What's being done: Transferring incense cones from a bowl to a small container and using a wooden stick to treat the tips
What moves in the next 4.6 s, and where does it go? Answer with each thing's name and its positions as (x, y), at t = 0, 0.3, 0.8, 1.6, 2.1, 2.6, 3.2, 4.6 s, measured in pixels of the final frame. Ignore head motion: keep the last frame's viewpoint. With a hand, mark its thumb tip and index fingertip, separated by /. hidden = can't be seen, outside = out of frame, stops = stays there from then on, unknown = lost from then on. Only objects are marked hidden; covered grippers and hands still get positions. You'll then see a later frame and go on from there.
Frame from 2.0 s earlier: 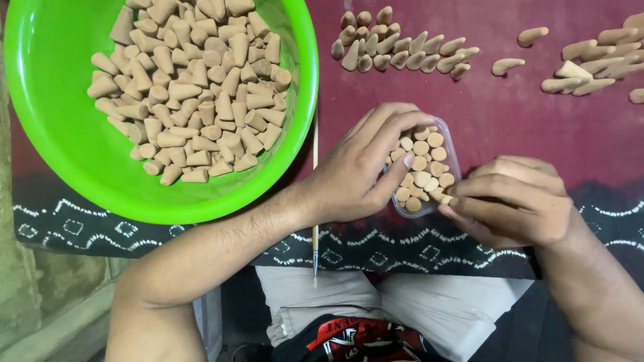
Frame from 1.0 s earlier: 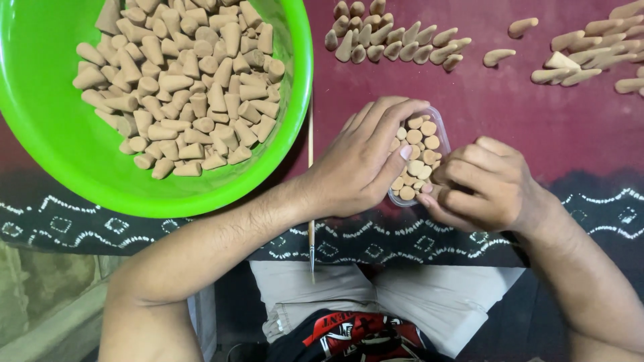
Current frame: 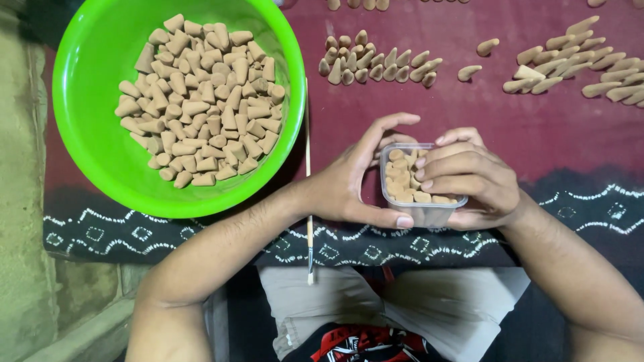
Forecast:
clear plastic container of incense cones: (421, 181) (419, 182) (411, 160) (408, 149) (417, 163) (414, 179) (421, 151) (426, 188)
left hand: (405, 224)/(414, 121) (409, 222)/(418, 116) (409, 213)/(406, 103) (412, 162)/(398, 102) (394, 149)/(415, 110) (405, 154)/(422, 122) (418, 181)/(404, 98) (371, 129)/(373, 107)
right hand: (426, 219)/(428, 186) (423, 218)/(426, 193) (408, 237)/(424, 170) (428, 151)/(412, 111) (428, 141)/(414, 124) (417, 156)/(413, 141) (416, 173)/(421, 103) (416, 222)/(432, 150)

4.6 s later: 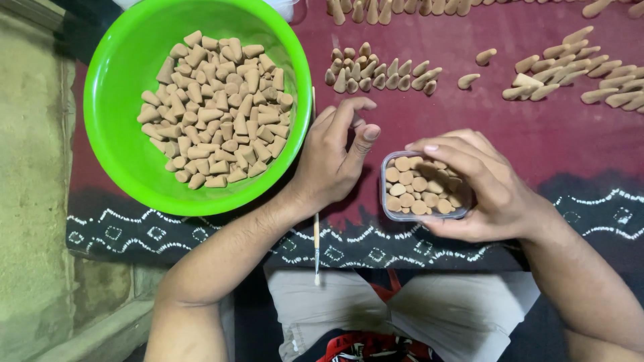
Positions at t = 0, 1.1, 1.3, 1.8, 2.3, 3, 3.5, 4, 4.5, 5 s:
clear plastic container of incense cones: (425, 187) (421, 189) (412, 194) (425, 183) (424, 203) (418, 176) (418, 178) (413, 178) (420, 178) (416, 169)
left hand: (371, 130)/(374, 111) (376, 134)/(376, 111) (375, 127)/(375, 110) (405, 245)/(419, 129) (406, 236)/(443, 159) (409, 209)/(415, 141) (399, 211)/(417, 125) (403, 215)/(418, 125) (403, 213)/(421, 130) (394, 163)/(409, 118)
right hand: (417, 221)/(429, 150) (426, 220)/(426, 145) (444, 260)/(424, 143) (450, 195)/(498, 84) (476, 116)/(486, 68) (438, 224)/(436, 116) (438, 218)/(442, 113) (432, 211)/(438, 119) (431, 210)/(440, 119) (418, 211)/(398, 160)

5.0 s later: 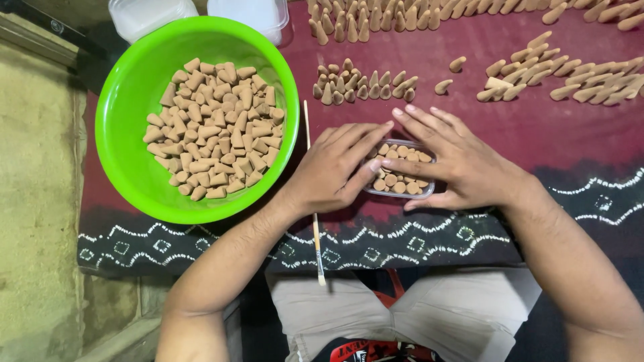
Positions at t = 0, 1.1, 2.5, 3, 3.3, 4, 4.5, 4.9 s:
left hand: (379, 164)/(390, 123) (383, 186)/(386, 169) (383, 186)/(378, 187) (391, 198)/(392, 169) (390, 197)/(391, 153) (389, 198)/(390, 152) (388, 189)/(380, 135) (386, 177)/(372, 126)
right hand: (407, 209)/(382, 161) (405, 192)/(401, 170) (414, 183)/(423, 182) (402, 190)/(411, 174) (405, 190)/(410, 163) (399, 192)/(400, 163) (407, 188)/(413, 144) (407, 201)/(412, 149)

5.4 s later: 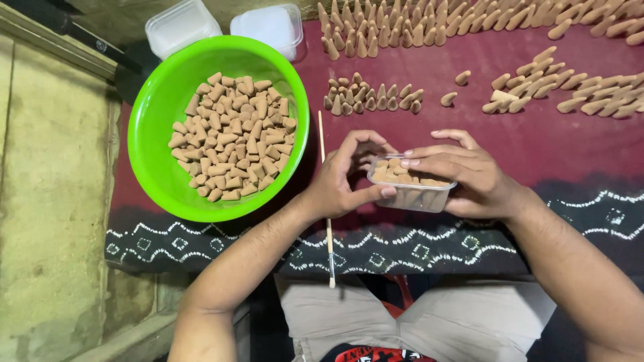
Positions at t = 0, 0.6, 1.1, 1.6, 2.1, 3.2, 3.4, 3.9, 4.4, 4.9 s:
clear plastic container of incense cones: (412, 183) (402, 173) (402, 174) (406, 175) (411, 187) (406, 179) (404, 177) (402, 177) (419, 188) outside
clear plastic lid: (267, 27) (267, 27) (264, 23) (303, 0) (426, 177) (408, 174) (405, 172) (403, 173) (426, 188) outside
left hand: (394, 191)/(384, 140) (365, 117)/(358, 98) (293, 38)/(300, 37) (288, 28)/(300, 14) (378, 175)/(397, 176) (377, 159)/(391, 144) (376, 162)/(388, 142) (375, 168)/(390, 139) (390, 173)/(399, 157) (371, 208)/(374, 194)
right hand: (421, 200)/(412, 166) (415, 203)/(402, 154) (423, 208)/(405, 156) (427, 211)/(417, 145) (441, 200)/(418, 164) (402, 209)/(390, 172) (402, 204)/(387, 167) (403, 204)/(388, 160) (413, 225)/(431, 164) outside

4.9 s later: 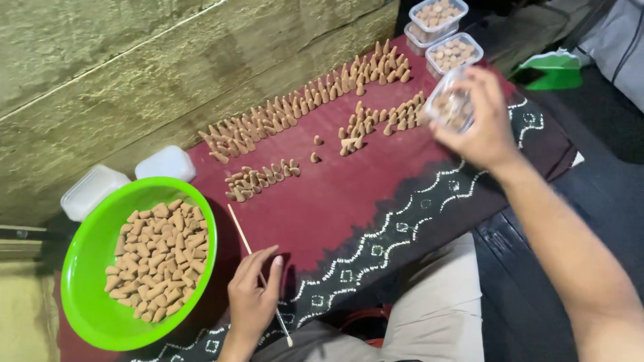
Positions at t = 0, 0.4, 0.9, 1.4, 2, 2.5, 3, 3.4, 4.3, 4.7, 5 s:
clear plastic container of incense cones: (453, 105) (458, 50) (460, 44) (456, 42) (450, 49) (450, 49) (450, 49) hidden hidden hidden hidden
clear plastic lid: (455, 100) (460, 44) (461, 39) (456, 37) (449, 44) (449, 44) (449, 44) hidden hidden hidden hidden
left hand: (278, 260)/(277, 248) (268, 264)/(268, 254) (274, 260)/(270, 248) (275, 258)/(271, 247) (276, 258)/(271, 248) (261, 265)/(255, 253) (245, 272)/(243, 251) (241, 270)/(241, 258) (248, 260)/(242, 255) stops
right hand: (432, 128)/(452, 87) (436, 59)/(459, 37) (431, 73)/(477, 19) (433, 71)/(474, 24) unknown

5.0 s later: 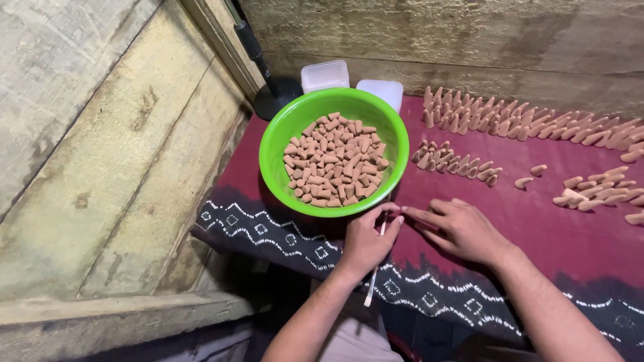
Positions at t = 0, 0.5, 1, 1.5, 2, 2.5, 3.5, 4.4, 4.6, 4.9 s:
left hand: (401, 221)/(400, 211) (400, 222)/(398, 210) (392, 223)/(398, 211) (388, 226)/(398, 214) (429, 220)/(433, 211) (405, 98)/(391, 81) (357, 75)/(312, 48) (350, 74)/(318, 47) (351, 70)/(320, 53) (353, 78)/(313, 52)
right hand: (420, 231)/(404, 213) (419, 230)/(405, 211) (418, 229)/(406, 212) (418, 228)/(408, 213) (422, 232)/(417, 220) (425, 230)/(415, 218) (427, 232)/(409, 213) stops

